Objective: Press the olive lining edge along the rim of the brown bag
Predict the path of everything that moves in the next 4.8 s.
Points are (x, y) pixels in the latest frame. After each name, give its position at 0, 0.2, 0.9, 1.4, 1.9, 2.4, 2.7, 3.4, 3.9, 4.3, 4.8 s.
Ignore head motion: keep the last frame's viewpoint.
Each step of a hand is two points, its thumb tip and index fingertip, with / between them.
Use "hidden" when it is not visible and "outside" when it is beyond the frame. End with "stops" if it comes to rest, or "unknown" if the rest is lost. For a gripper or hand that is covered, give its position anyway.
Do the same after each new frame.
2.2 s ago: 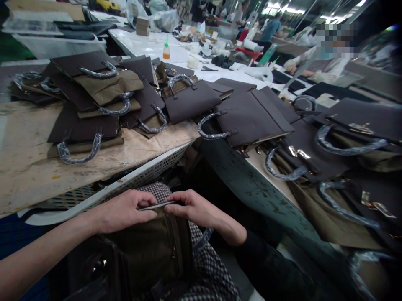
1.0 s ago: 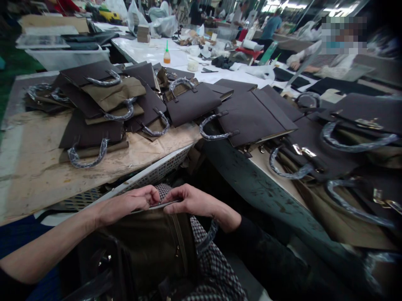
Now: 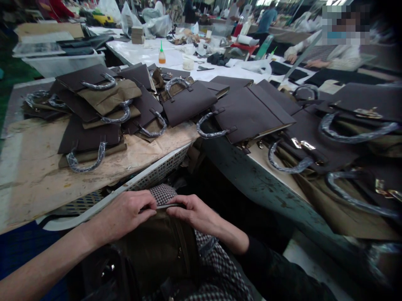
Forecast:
right hand: (169, 211)/(164, 211) (169, 211)/(163, 211) (168, 209)/(163, 206) (167, 208)/(163, 207) (166, 208)/(166, 208) (165, 211)/(165, 208) (165, 209)/(165, 208) (167, 208)/(165, 205) (160, 207)/(158, 206) stops

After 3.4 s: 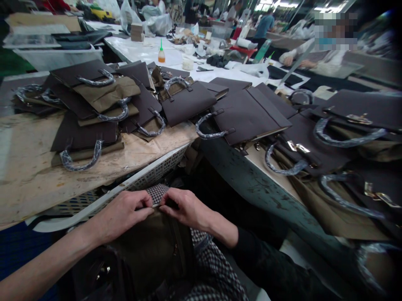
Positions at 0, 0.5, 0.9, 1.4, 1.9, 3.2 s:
brown handbag with olive lining: (141, 255) (139, 256) (138, 257) (139, 255) (138, 252) (121, 269)
left hand: (153, 209)/(149, 213) (149, 210)/(148, 213) (148, 210)/(147, 214) (150, 208)/(148, 212) (151, 209)/(154, 201) (99, 226)/(103, 226)
right hand: (165, 209)/(163, 206) (157, 209)/(156, 207) (158, 209)/(156, 209) (158, 210)/(158, 207) (159, 208)/(155, 198) (154, 210)/(160, 215)

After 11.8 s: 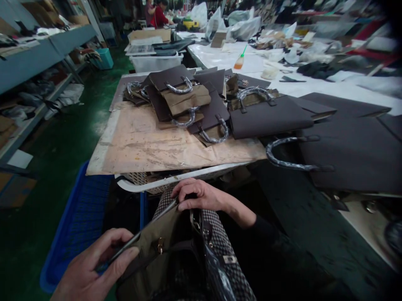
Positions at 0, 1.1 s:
left hand: (135, 247)/(133, 240) (138, 237)/(140, 230)
right hand: (181, 212)/(183, 208) (187, 208)/(193, 208)

